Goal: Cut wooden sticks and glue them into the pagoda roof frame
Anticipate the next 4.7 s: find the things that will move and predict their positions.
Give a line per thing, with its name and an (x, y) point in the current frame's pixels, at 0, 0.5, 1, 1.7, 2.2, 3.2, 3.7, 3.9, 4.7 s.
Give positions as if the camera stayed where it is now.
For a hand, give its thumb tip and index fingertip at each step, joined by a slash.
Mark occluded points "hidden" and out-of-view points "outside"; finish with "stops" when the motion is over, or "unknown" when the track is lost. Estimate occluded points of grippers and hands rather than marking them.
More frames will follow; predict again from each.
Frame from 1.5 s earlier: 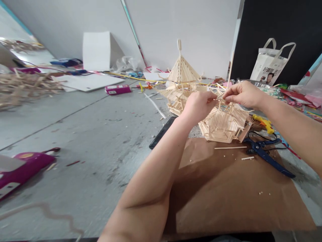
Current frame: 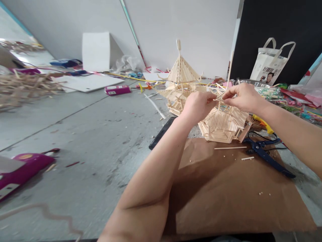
short wooden stick: (219, 100) (219, 101) (222, 101) (226, 102) (229, 104) (227, 101) stops
left hand: (153, 106)/(153, 109) (153, 106)/(153, 107) (156, 105)/(158, 104) (158, 105)/(158, 106) (159, 105)/(158, 106) (156, 106)/(158, 102) (158, 105)/(159, 104) (159, 105)/(160, 104) (157, 106)/(159, 98)
right hand: (161, 107)/(159, 107) (160, 106)/(158, 107) (158, 107)/(160, 104) (160, 106)/(162, 104) (166, 110)/(167, 104) (164, 107)/(165, 107) stops

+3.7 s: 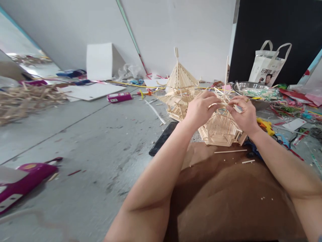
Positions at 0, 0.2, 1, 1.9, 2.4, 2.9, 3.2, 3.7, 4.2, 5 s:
yellow hot glue gun: (265, 126) (265, 126) (265, 126) (265, 126) (265, 126) (279, 128) (276, 120) (299, 91) (290, 99) (283, 104)
short wooden stick: (224, 104) (225, 104) (224, 103) (224, 103) (224, 107) (218, 95) (216, 89) (217, 86) (228, 97) (230, 101)
left hand: (156, 109)/(157, 107) (157, 109)/(159, 108) (155, 110)/(157, 102) (156, 108)/(155, 109) (156, 108)/(156, 109) (147, 102)/(150, 104) (145, 103)/(147, 104) (145, 99)/(143, 104) (154, 110)/(155, 113) (156, 110)/(157, 114)
right hand: (162, 111)/(163, 110) (162, 111)/(163, 111) (162, 111)/(163, 112) (163, 111)/(164, 111) (187, 112)/(187, 108) (199, 128)/(205, 133) (200, 126)/(205, 131) (204, 117)/(203, 113) (203, 121)/(198, 120) (201, 121)/(197, 127)

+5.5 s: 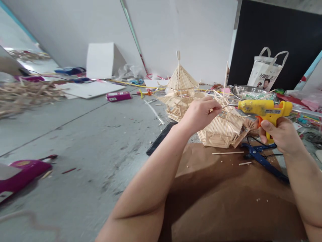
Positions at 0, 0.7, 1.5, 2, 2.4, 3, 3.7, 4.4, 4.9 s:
yellow hot glue gun: (266, 110) (265, 111) (264, 112) (257, 120) (256, 120) (256, 120) (257, 120) (259, 120) (287, 104)
short wooden stick: (224, 106) (224, 107) (218, 97) (218, 98) (218, 98) (218, 99) (218, 99) (219, 99) (213, 96)
left hand: (155, 113)/(156, 116) (155, 114)/(157, 117) (154, 102)/(150, 109) (152, 100)/(151, 105) (152, 101)/(151, 106) (153, 100)/(153, 105) (153, 101)/(152, 106) (152, 101)/(151, 106) (151, 97)/(147, 106)
right hand: (195, 125)/(193, 131) (195, 126)/(194, 131) (190, 129)/(191, 134) (182, 139)/(183, 131) (182, 138)/(182, 128) (181, 139)/(182, 129) (182, 138)/(182, 132) (183, 137)/(183, 133) (207, 111)/(206, 117)

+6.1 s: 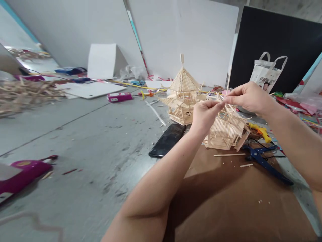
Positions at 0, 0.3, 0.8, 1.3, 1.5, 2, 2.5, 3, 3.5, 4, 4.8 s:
short wooden stick: (224, 101) (221, 100) (215, 104) (212, 105) stops
left hand: (161, 106)/(159, 114) (159, 108)/(159, 113) (147, 111)/(153, 112) (148, 115)/(154, 116) (149, 116)/(154, 118) (149, 115)/(153, 117) (149, 116)/(153, 117) (149, 115)/(153, 117) (149, 116)/(153, 119) (149, 116)/(152, 121) (149, 116)/(153, 113)

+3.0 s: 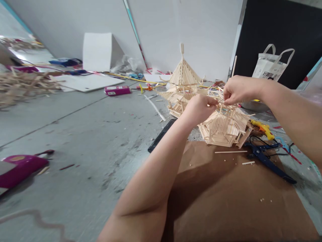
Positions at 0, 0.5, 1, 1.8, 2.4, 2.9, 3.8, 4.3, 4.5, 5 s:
short wooden stick: (221, 103) (221, 103) (222, 103) (222, 103) (223, 105) (223, 105) (224, 106) (230, 103) (235, 106) (233, 110)
left hand: (152, 111)/(156, 112) (152, 111)/(155, 115) (152, 111)/(154, 117) (152, 112)/(156, 109) (158, 111)/(155, 111) (159, 111)/(155, 111) (158, 111)/(155, 109) (160, 109)/(160, 102) (164, 110)/(168, 108) (163, 110)/(169, 113)
right hand: (163, 108)/(165, 110) (163, 108)/(164, 110) (163, 108)/(165, 110) (163, 109)/(163, 111) (163, 108)/(163, 110) (160, 110)/(163, 111) (163, 109)/(164, 113) (170, 105)/(167, 105) (177, 115)/(175, 110) (175, 114)/(172, 112)

